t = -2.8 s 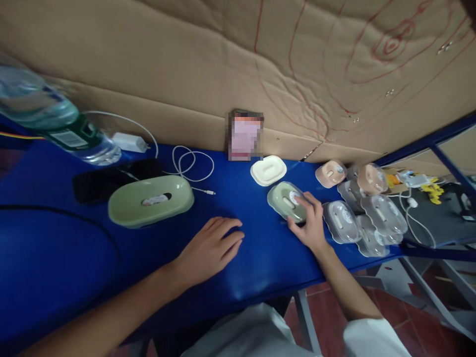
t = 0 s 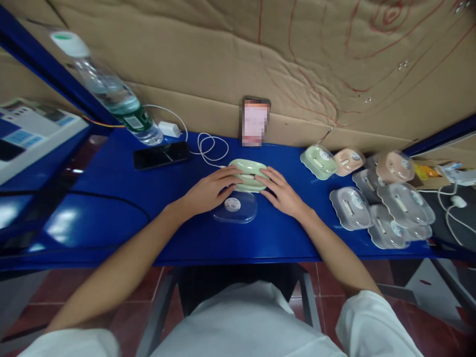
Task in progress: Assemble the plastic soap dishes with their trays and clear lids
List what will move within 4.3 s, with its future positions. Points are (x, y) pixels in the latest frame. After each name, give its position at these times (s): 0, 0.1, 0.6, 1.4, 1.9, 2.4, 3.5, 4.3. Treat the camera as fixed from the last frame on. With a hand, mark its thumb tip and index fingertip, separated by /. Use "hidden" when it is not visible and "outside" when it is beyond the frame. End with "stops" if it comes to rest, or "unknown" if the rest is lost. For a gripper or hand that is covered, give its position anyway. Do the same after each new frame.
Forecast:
large green slotted soap tray: (248, 176) (248, 174) (248, 175) (246, 176) (244, 176) (239, 173) (238, 182) (235, 184)
large clear oval lid: (235, 207) (235, 207) (235, 207) (235, 207) (235, 207) (228, 221) (243, 181) (242, 182)
left hand: (236, 187)/(245, 184) (233, 184)/(243, 179) (223, 177)/(228, 164) (231, 187)/(239, 184) (233, 190)/(237, 188) (229, 180)/(229, 167) (237, 197)/(240, 165) (235, 195)/(236, 170)
right hand: (262, 193)/(253, 178) (264, 190)/(253, 180) (262, 190)/(255, 185) (258, 194)/(251, 185) (258, 192)/(251, 186) (242, 245)/(235, 230) (254, 203)/(251, 187) (253, 202)/(246, 187)

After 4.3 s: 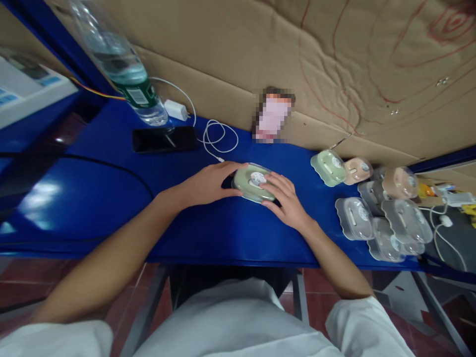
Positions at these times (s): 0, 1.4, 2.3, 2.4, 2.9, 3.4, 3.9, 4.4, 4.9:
large green slotted soap tray: (254, 183) (258, 189) (258, 163) (247, 156) (246, 161) (269, 154) stops
large clear oval lid: (257, 180) (213, 159) stops
small green slotted soap tray: (329, 168) (294, 183) (292, 176) (292, 175) (315, 166) (320, 168) stops
grey slotted soap tray: (355, 218) (355, 218) (355, 218) (355, 218) (355, 218) (352, 216) (323, 201) (253, 180) (257, 181)
clear lid with sticker: (357, 215) (357, 215) (357, 215) (357, 215) (357, 215) (354, 213) (327, 198) (289, 164) (337, 176)
left hand: (247, 193)/(248, 166) (245, 187)/(244, 180) (245, 181)/(246, 176) (240, 171)/(240, 166) (248, 196)/(257, 173) (235, 187)/(242, 177) (255, 196)/(266, 185) (266, 205)/(268, 180) (270, 206)/(268, 177)
right hand: (263, 202)/(258, 186) (297, 180)/(297, 172) (280, 195)/(272, 180) (281, 193)/(272, 179) (299, 178)/(288, 167) (339, 216)/(349, 202) (317, 205)/(333, 188) (282, 188)/(291, 151) (305, 181)/(300, 162)

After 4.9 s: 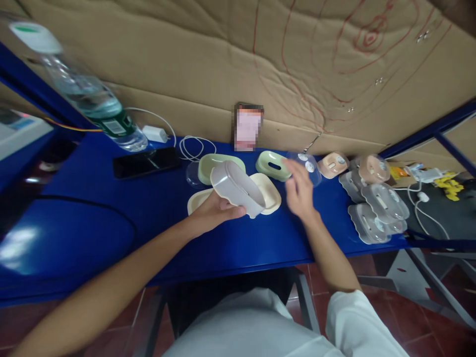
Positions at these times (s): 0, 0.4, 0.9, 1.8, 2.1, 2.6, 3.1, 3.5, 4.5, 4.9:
grey slotted soap tray: (237, 187) (250, 174) (276, 159) stops
cream scalloped base: hidden (231, 187) (219, 162) (199, 169) (194, 174) stops
peach slotted soap tray: (332, 166) (332, 166) (332, 166) (337, 168) (321, 152) (238, 191) (236, 190) (242, 196) (256, 181) (263, 174)
clear lid with sticker: (335, 163) (335, 163) (335, 163) (339, 165) (324, 149) (249, 187) (295, 164) (295, 165) stops
cream scalloped base: hidden hidden hidden hidden hidden (211, 201) (210, 197) (217, 200) (243, 196) (237, 189)
left hand: (249, 209)/(249, 183) (248, 207)/(237, 170) (222, 179)/(213, 156) (189, 165)/(184, 145) (202, 170)/(194, 146) (239, 211)/(228, 157) (237, 198)/(229, 162) (243, 206)/(235, 168) (242, 208)/(232, 164) (239, 204)/(236, 183)
right hand: (282, 181)/(277, 164) (261, 197)/(254, 181) (307, 164)/(302, 155) (332, 169)/(343, 164) (323, 159)/(332, 149) (260, 208)/(259, 185) (283, 171)/(286, 158) (272, 191)/(267, 169) (273, 190)/(263, 183) (263, 190)/(259, 179)

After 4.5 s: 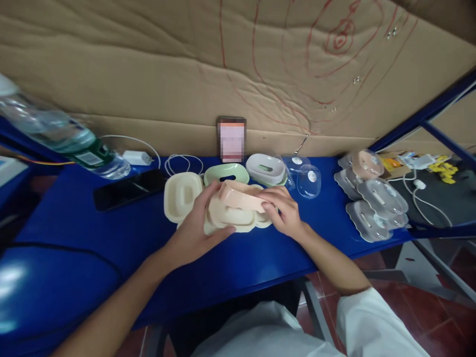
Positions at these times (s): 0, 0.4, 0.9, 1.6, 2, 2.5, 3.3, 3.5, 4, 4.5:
peach slotted soap tray: (244, 197) (252, 188) (275, 202) stops
cream scalloped base: (232, 215) (227, 207) (227, 213) stops
grey slotted soap tray: (382, 197) (382, 197) (382, 200) (345, 212) (218, 214) (209, 215) (220, 216) (224, 211) (285, 159) (292, 160)
clear lid with sticker: (385, 194) (385, 194) (385, 197) (348, 209) (224, 206) (267, 173) (239, 171) stops
cream scalloped base: hidden hidden hidden hidden hidden (215, 213) (202, 240) (201, 233) (189, 192) (188, 188)
left hand: (233, 228)/(217, 183) (231, 223)/(225, 200) (232, 228)/(232, 215) (245, 256)/(235, 197) (221, 242)/(226, 196) (212, 244)/(222, 208) (234, 249)/(209, 186) (230, 248)/(202, 186) (203, 196)/(187, 174) (167, 206)/(180, 189)
right hand: (263, 206)/(252, 199) (254, 204)/(249, 193) (362, 218)/(390, 204) (332, 235)/(363, 208) (235, 247)/(231, 197) (263, 191)/(266, 171) (243, 240)/(231, 219) (253, 228)/(244, 212) (295, 167)/(291, 162) (356, 217)/(372, 205)

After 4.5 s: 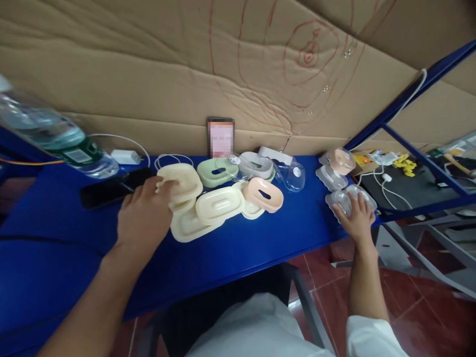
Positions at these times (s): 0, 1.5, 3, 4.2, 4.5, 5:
cream scalloped base: (180, 183) (171, 170) stops
grey slotted soap tray: (343, 206) (227, 203) (237, 181) (203, 166) stops
clear lid with sticker: (345, 203) (261, 163) stops
cream scalloped base: hidden (203, 223) (195, 186) (186, 195) (185, 197) (181, 193)
left hand: (161, 199)/(172, 184) (229, 224)/(221, 187) (199, 193)/(179, 164) (151, 184)/(156, 181) (157, 185)/(162, 179) (180, 183)/(179, 179)
right hand: (335, 205)/(348, 194) (261, 176)/(261, 166) (244, 202)/(239, 188) (209, 226)/(204, 207) (210, 231)/(199, 222) (222, 213)/(217, 199)

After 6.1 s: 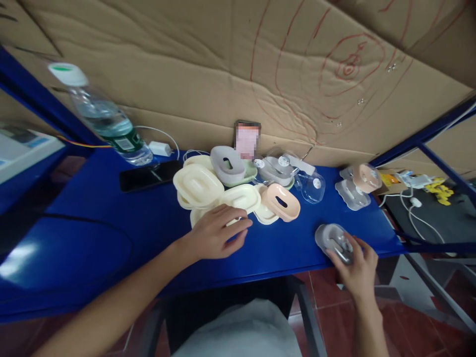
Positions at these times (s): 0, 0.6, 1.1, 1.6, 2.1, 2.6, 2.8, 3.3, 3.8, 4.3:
cream scalloped base: (198, 185) (198, 185) (198, 185) (198, 185) (198, 185) (198, 185) (198, 185) (171, 197) (144, 221) (147, 222)
grey slotted soap tray: (334, 242) (261, 241) (266, 241) (265, 242) (220, 167) (191, 151) (190, 157) (186, 157) stops
clear lid with sticker: (338, 243) (288, 237) (264, 170) (260, 173) stops
cream oval base: hidden hidden hidden (267, 264) (259, 247) (259, 241) (263, 242) (324, 239) (313, 216) (310, 214)
left hand: (242, 231)/(255, 228) (260, 259)/(283, 255) (264, 263)/(266, 249) (264, 260)/(264, 250) (215, 194)/(222, 179) (188, 161)/(187, 150) (189, 162)/(182, 147) (218, 188)/(219, 170) (212, 184)/(215, 170) (174, 242)/(161, 218)
right hand: (328, 252)/(344, 235) (284, 238)/(296, 219) (260, 177)/(264, 160) (287, 217)/(272, 197) (268, 265)/(267, 248) (265, 263)/(258, 252) (275, 262)/(266, 252) (325, 256)/(325, 245) (314, 232)/(321, 219) (347, 216)/(355, 206)

